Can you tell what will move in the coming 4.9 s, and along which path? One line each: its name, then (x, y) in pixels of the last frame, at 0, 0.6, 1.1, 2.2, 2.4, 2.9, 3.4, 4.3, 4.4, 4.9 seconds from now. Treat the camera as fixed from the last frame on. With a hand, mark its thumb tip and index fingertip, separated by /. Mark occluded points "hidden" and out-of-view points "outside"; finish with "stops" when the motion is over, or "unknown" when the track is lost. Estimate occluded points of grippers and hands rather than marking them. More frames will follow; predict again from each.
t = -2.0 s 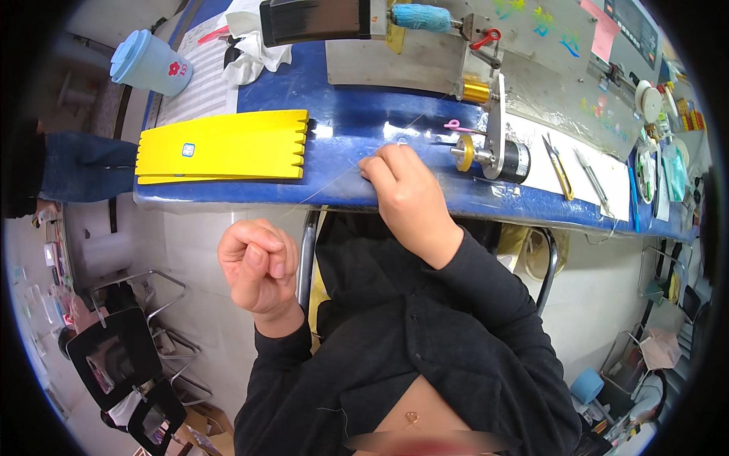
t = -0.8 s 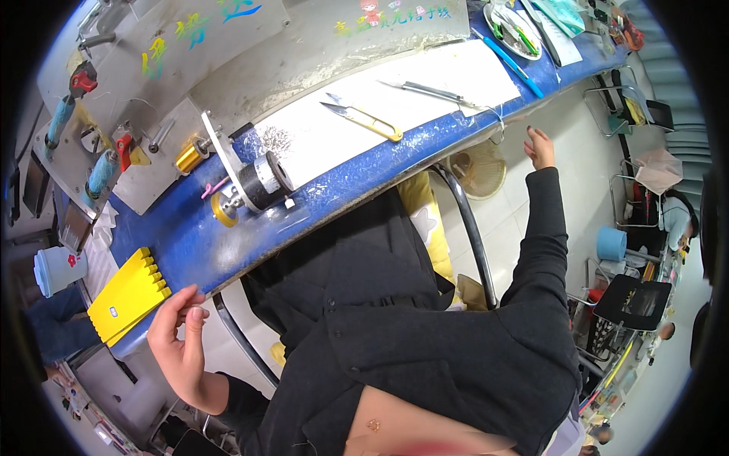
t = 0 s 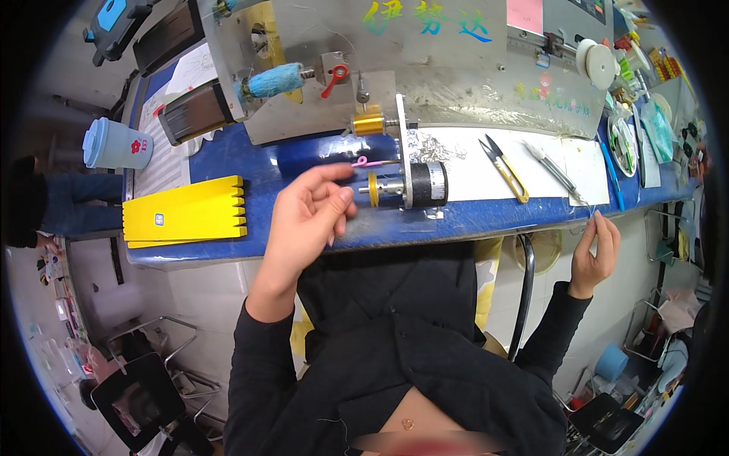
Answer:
thin fishing line: hidden hidden hidden hidden hidden (398, 258) (398, 276) (397, 317) (398, 319) (379, 295)
left hand: (349, 192)/(349, 170) (361, 268)/(361, 257) (351, 166)/(348, 158) (350, 161)/(353, 163) (348, 156)/(347, 155) (367, 209)/(364, 185) (373, 226)/(374, 194) (371, 338)/(391, 333) (370, 340)/(393, 333) (350, 235)/(365, 224)
right hand: (594, 219)/(599, 210) (385, 247)/(372, 213) (362, 239)/(356, 225) (389, 253)/(383, 242) (389, 256)/(382, 246) (408, 281)/(400, 272) (411, 283)/(402, 271) (401, 242)/(365, 238) (398, 249)/(369, 249) (393, 346)/(372, 342)

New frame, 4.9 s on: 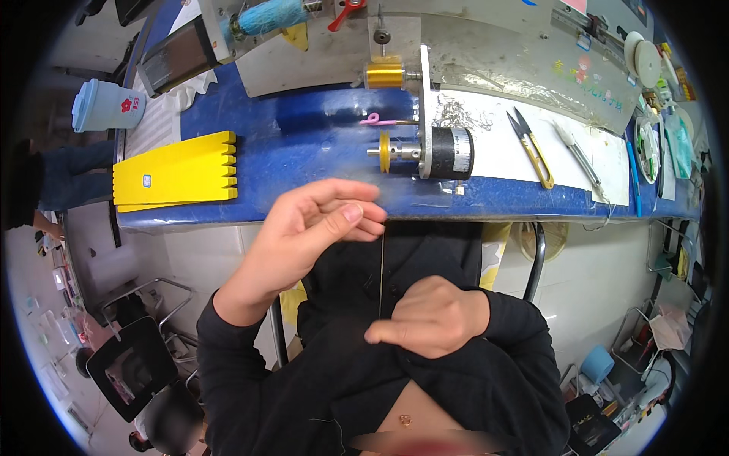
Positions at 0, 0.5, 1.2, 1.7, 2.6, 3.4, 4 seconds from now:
thin fishing line: (382, 274) (364, 270) (378, 254) (379, 270) (384, 252) (379, 262) (381, 254)
left hand: (354, 204)/(372, 191) (369, 183)/(362, 183) (357, 137)/(353, 140) (372, 191)/(368, 187) (354, 126)/(347, 127) (367, 203)/(372, 193) (358, 122)/(350, 123)
right hand: (392, 331)/(370, 327) (412, 309)/(396, 301) (412, 299)/(401, 289) (410, 296)/(400, 287) (405, 289)/(399, 279) (402, 288)/(392, 277) (403, 286)/(398, 277)

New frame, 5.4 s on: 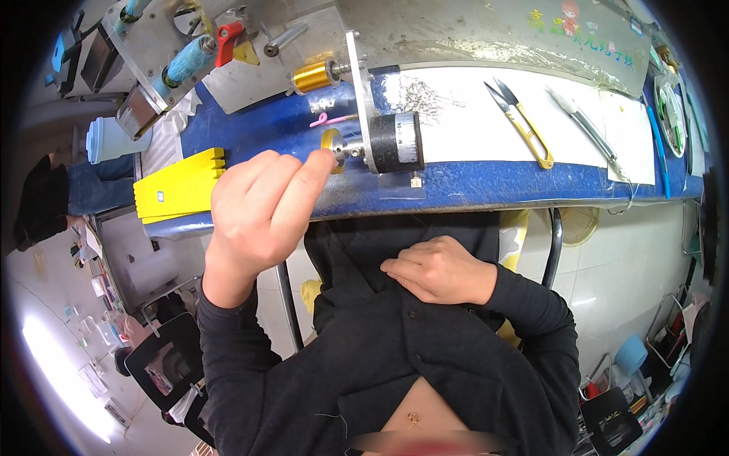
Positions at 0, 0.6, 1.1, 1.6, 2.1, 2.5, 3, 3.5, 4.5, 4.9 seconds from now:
thin fishing line: hidden hidden hidden hidden hidden (362, 217) (364, 220) (338, 259) hidden hidden
left hand: (308, 178)/(321, 149) (344, 219)/(356, 200) (316, 123)/(311, 117) (327, 137)/(331, 142) (322, 177)/(335, 161) (331, 241)/(355, 232) (352, 277)/(358, 263) (334, 201)/(335, 196) (333, 171)/(339, 161) (336, 191)/(349, 182)
right hand: (400, 277)/(390, 267) (400, 275)/(391, 265) (403, 275)/(397, 265) (404, 274)/(400, 265) (403, 275)/(403, 269) (397, 275)/(390, 266) (364, 240)/(354, 252) (373, 278)/(374, 274) (389, 258)/(387, 254) (399, 244)/(395, 234)

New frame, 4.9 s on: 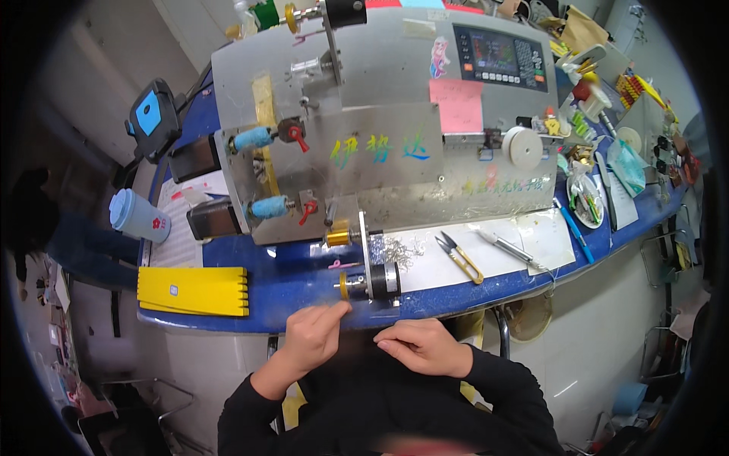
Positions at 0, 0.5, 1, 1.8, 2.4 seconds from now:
left hand: (334, 313)/(345, 306) (359, 349)/(366, 338) (331, 380)/(331, 367) (354, 343)/(398, 334) (368, 336)/(383, 337)
right hand: (383, 347)/(379, 341) (442, 101)/(438, 84) (406, 45)/(402, 35) (363, 365)/(365, 360) (386, 376)/(389, 367)

